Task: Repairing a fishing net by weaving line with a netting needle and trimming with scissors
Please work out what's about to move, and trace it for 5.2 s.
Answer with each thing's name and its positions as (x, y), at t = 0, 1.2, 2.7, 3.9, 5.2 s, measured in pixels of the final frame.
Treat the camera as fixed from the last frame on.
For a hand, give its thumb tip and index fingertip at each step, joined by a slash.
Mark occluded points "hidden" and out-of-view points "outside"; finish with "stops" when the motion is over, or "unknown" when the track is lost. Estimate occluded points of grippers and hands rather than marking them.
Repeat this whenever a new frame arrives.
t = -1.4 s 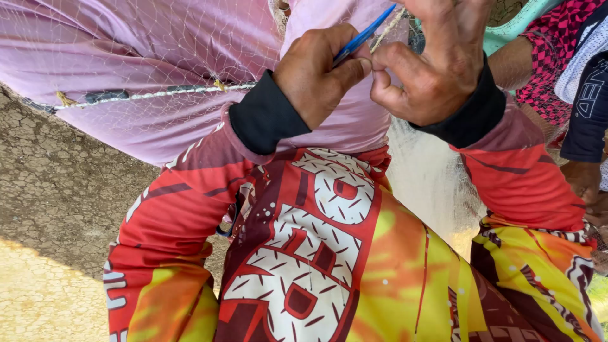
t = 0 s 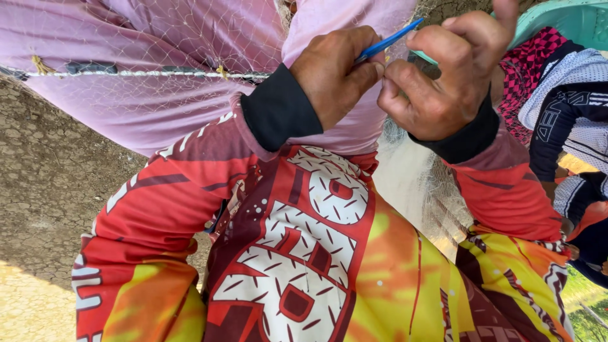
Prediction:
blue netting needle: (378, 47) (379, 49) (390, 47) (379, 54) (387, 76)
fishing net with weighted rope: (247, 75) (250, 76) (253, 72) (381, 77) (392, 75)
left hand: (371, 69)/(371, 67) (372, 68)/(367, 66) (384, 65)/(379, 63) (377, 79)/(376, 87) (382, 80)/(397, 66)
right hand: (384, 68)/(392, 64) (390, 77)/(391, 71) (384, 75)/(406, 84) (385, 102)/(362, 100) (402, 113)/(405, 114)

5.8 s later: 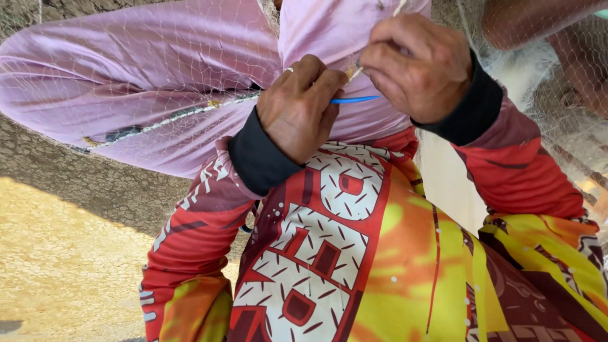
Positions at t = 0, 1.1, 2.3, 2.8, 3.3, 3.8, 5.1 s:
blue netting needle: (344, 101) (329, 136) (332, 80) (327, 67) (354, 84) (357, 95) (290, 1)
fishing net with weighted rope: (350, 76) (347, 92) (347, 90) (343, 75) (351, 65) (351, 65) (323, 118)
left hand: (331, 94)/(340, 75) (336, 127)/(346, 113) (332, 91)/(337, 87) (324, 74)/(326, 63) (337, 80)/(348, 65) (340, 80)/(345, 76) (303, 4)/outside
right hand: (367, 58)/(374, 60) (360, 98)/(345, 51) (351, 103)/(372, 81) (375, 95)/(379, 93) (361, 91)/(370, 84) (363, 95)/(374, 98) (360, 101)/(351, 86)

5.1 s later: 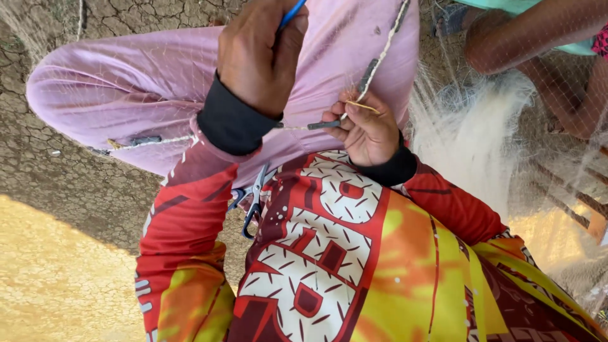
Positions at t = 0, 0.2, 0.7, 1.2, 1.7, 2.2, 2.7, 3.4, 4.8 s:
blue netting needle: (288, 17) (297, 74) (320, 89) (313, 97) (305, 77) (323, 158) (335, 170) (335, 171) (326, 94)
fishing net with weighted rope: (318, 125) (321, 125) (329, 132) (328, 137) (325, 135) (319, 145) (316, 144) (326, 151) (337, 131)
left hand: (300, 20)/(302, 1) (300, 58)/(303, 47) (324, 98)/(326, 95) (329, 100)/(329, 97) (321, 86)/(321, 83) (323, 156)/(324, 134) (329, 166)/(336, 149) (329, 166)/(339, 149) (337, 113)/(338, 123)
right hand: (353, 110)/(344, 96) (350, 112)/(353, 101) (350, 115)/(350, 98) (351, 110)/(355, 101) (353, 131)/(345, 115) (350, 131)/(353, 122) (362, 123)/(355, 112) (365, 124)/(356, 130) (368, 132)/(365, 129)

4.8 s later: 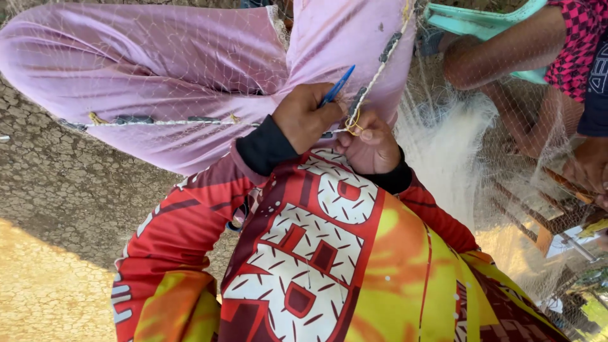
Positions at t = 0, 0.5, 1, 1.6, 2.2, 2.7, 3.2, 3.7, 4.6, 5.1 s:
blue netting needle: (333, 91) (302, 65) (281, 51) (266, 74) (349, 127) (353, 171) (362, 94) (259, 46) (124, 128) (71, 137)
fishing net with weighted rope: (337, 130) (321, 85) (321, 108) (319, 125) (356, 150) (339, 141) (351, 145) (333, 141) (300, 124) (284, 122)
left hand: (342, 110)/(342, 119) (313, 83)/(314, 83) (301, 68)/(302, 66) (292, 76)/(292, 75) (354, 136)/(357, 113) (353, 171)/(357, 167) (379, 114)/(383, 103) (280, 50)/(285, 50) (136, 118)/(131, 112) (77, 121)/(77, 114)
right hand: (364, 135)/(361, 132) (360, 105)/(344, 93) (347, 108)/(340, 97) (348, 108)/(347, 96) (381, 137)/(376, 138) (380, 132)/(367, 121) (374, 137)/(370, 134) (375, 132)/(370, 125) (394, 138)/(398, 134) (391, 107)/(392, 84)

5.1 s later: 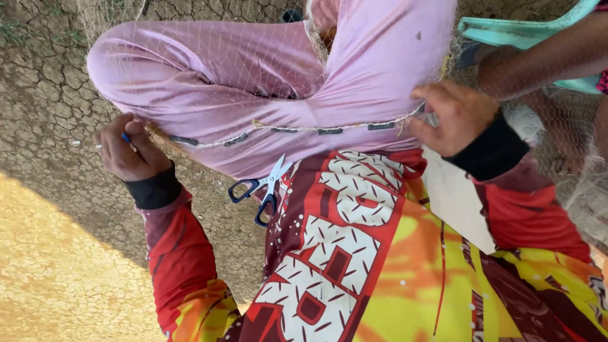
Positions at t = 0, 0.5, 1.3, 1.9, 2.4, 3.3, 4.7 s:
blue netting needle: (126, 138) (366, 180) (375, 170) (389, 184) (391, 188) (328, 122) (304, 106)
fishing net with weighted rope: (309, 130) (301, 129) (306, 113) (324, 110) (333, 136) (358, 144) (341, 149)
left hand: (131, 124)/(132, 119) (361, 169)/(364, 151) (367, 164)/(371, 150) (385, 166)/(385, 170) (387, 175)/(388, 174) (351, 126)/(361, 112) (342, 105)/(339, 107)
right hand: (418, 118)/(419, 94) (345, 43)/(347, 43) (370, 82)/(385, 74) (404, 125)/(398, 100) (397, 126)/(393, 112) (381, 144)/(370, 135) (376, 143)/(371, 141)

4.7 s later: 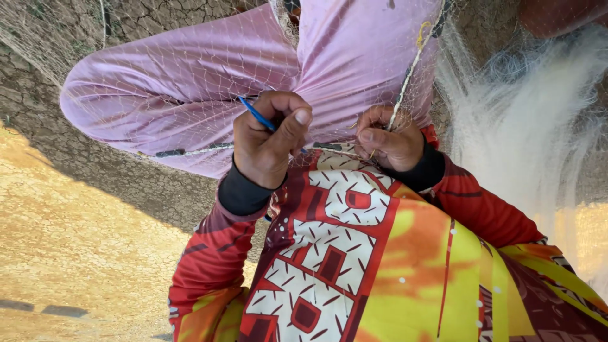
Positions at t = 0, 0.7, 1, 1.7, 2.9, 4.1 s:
blue netting needle: (263, 121) (172, 143) (134, 138) (151, 166) (182, 173) (197, 193)
fishing net with weighted rope: (328, 146) (317, 143) (299, 140) (265, 130) (283, 105) (308, 123)
blue-handled scissors: (256, 185) (256, 185) (256, 185) (256, 185) hidden (229, 211)
left hand: (305, 113)/(304, 113) (160, 123)/(198, 116) (139, 129)/(150, 125) (149, 155)/(143, 159) (175, 158)/(193, 145) (194, 177)/(215, 175)
right hand: (365, 136)/(359, 133) (373, 121)/(366, 116) (369, 121)/(362, 113) (374, 69)/(368, 66) (376, 96)/(369, 92) (371, 110)/(365, 104)

